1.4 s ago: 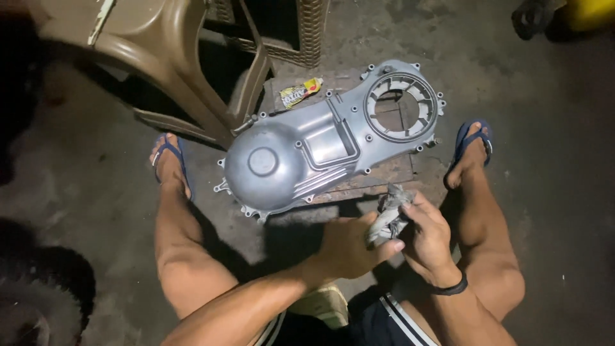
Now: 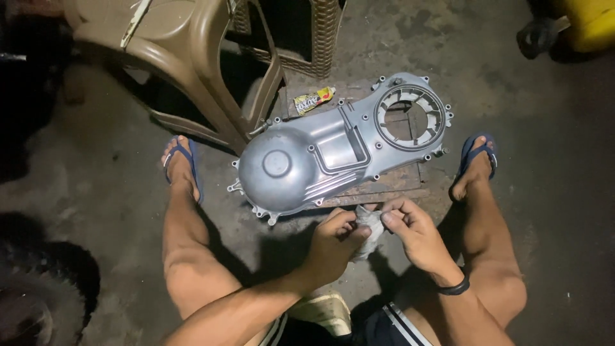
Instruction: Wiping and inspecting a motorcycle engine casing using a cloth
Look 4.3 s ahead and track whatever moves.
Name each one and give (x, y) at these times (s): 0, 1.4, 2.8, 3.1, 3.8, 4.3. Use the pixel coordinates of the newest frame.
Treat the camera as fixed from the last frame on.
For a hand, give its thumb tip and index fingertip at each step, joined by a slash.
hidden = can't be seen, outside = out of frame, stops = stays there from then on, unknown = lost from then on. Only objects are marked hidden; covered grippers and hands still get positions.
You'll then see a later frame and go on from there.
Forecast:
stained grey cloth: (368, 231) (389, 211) (383, 217) (353, 220) (376, 231) (382, 239)
left hand: (365, 234)/(364, 223) (355, 214)/(349, 208) (360, 272)/(374, 249) (352, 241)/(359, 233) (353, 245)/(355, 233) (363, 259)/(361, 250)
right hand: (388, 219)/(383, 215) (438, 205)/(436, 198) (409, 208)/(407, 200) (368, 229)/(359, 223) (390, 220)/(381, 215) (389, 215)/(383, 211)

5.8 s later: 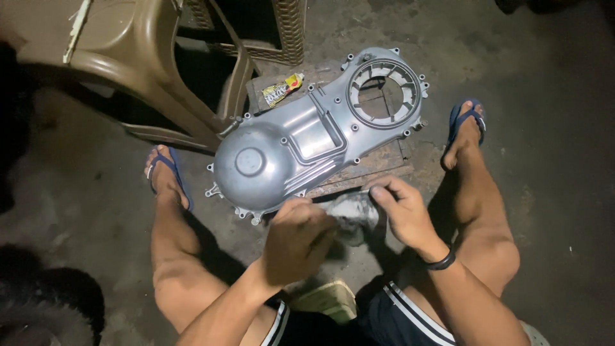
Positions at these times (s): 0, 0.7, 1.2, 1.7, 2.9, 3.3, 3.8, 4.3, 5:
stained grey cloth: (352, 214) (353, 203) (353, 208) (330, 214) (359, 203) (365, 204) (371, 204) (382, 205) (393, 204)
left hand: (333, 234)/(336, 224) (332, 237)/(333, 212) (328, 218)/(323, 210) (323, 213)/(316, 213) (331, 218)/(328, 211) (354, 268)/(344, 237) (357, 264)/(344, 246) (350, 285)/(359, 263) (363, 282)/(375, 279)
right hand: (376, 193)/(368, 192) (391, 192)/(388, 180) (382, 200)/(381, 196) (343, 227)/(340, 210) (391, 188)/(391, 188) (407, 183)/(409, 179) (411, 181)/(411, 176) (415, 175)/(414, 172) (419, 172)/(418, 168)

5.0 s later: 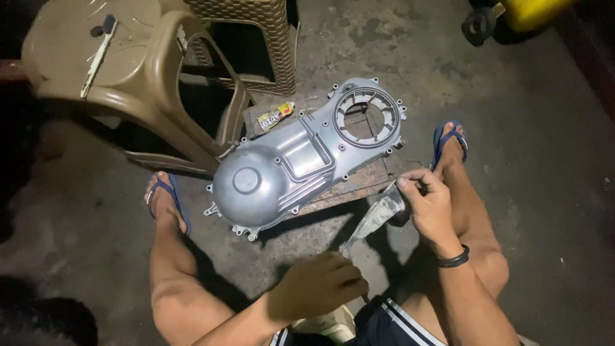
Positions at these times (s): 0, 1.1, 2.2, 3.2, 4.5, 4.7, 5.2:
stained grey cloth: (378, 214) (332, 233) (333, 247) (347, 223) (356, 220) (351, 229) (362, 223)
left hand: (353, 290)/(364, 285) (339, 253)/(342, 243) (336, 244)/(331, 236) (329, 228)/(310, 206) (341, 235)/(335, 219) (320, 217)/(326, 219) (334, 224)/(332, 220)
right hand: (401, 185)/(400, 182) (348, 227)/(342, 226) (351, 245)/(344, 235) (392, 201)/(390, 198) (400, 191)/(402, 187) (397, 191)/(396, 188) (394, 181)/(386, 180)

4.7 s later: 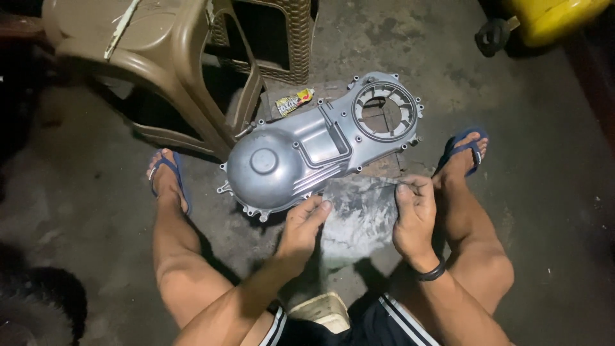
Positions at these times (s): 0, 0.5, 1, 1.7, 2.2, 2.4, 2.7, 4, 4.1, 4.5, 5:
stained grey cloth: (357, 219) (369, 214) (333, 223) (344, 212) (346, 219) (341, 222) (345, 221) (425, 167) (429, 150) (367, 162) (358, 166)
left hand: (328, 205)/(334, 208) (341, 213)/(339, 210) (311, 195)/(312, 196) (309, 205)/(311, 206) (306, 205)/(312, 202) (329, 219)/(325, 184) (331, 226)/(331, 210) (301, 203)/(295, 183) (289, 196)/(282, 176) (275, 183)/(257, 161) (261, 175)/(256, 155)
right hand: (405, 185)/(404, 182) (405, 175)/(394, 174) (362, 206)/(358, 214) (379, 199)/(365, 198) (381, 220)/(369, 218) (379, 219)/(357, 220) (381, 219)/(355, 190) (418, 175)/(423, 159) (420, 179)/(420, 149) (353, 172)/(348, 156) (344, 184)/(342, 167)

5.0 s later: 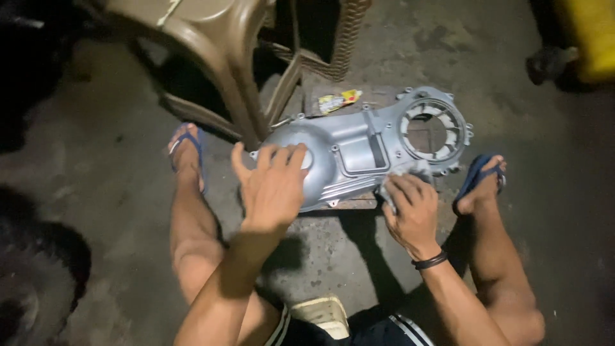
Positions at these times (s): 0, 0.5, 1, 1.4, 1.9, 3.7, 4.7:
stained grey cloth: (404, 181) (414, 184) (419, 180) (413, 193) (424, 176) hidden (408, 180)
left hand: (304, 170)/(303, 148) (305, 167)/(304, 150) (307, 170)/(305, 153) (312, 174)/(310, 159) (315, 173)/(312, 164) (306, 170)/(305, 153) (312, 175)/(310, 158)
right hand: (385, 196)/(385, 178) (389, 195)/(391, 175) (394, 194)/(391, 178) (393, 200)/(392, 182) (406, 194)/(406, 173) unknown

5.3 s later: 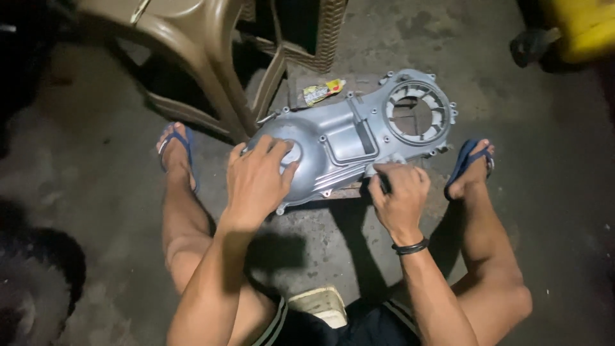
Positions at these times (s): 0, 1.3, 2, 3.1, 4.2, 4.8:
stained grey cloth: (386, 169) (424, 167) (388, 174) (367, 186) hidden (370, 176)
right hand: (375, 175)/(376, 168) (425, 165)/(431, 155) (371, 177)/(369, 167) (322, 188)/(322, 191) (372, 177)/(376, 179) (367, 177)/(371, 169)

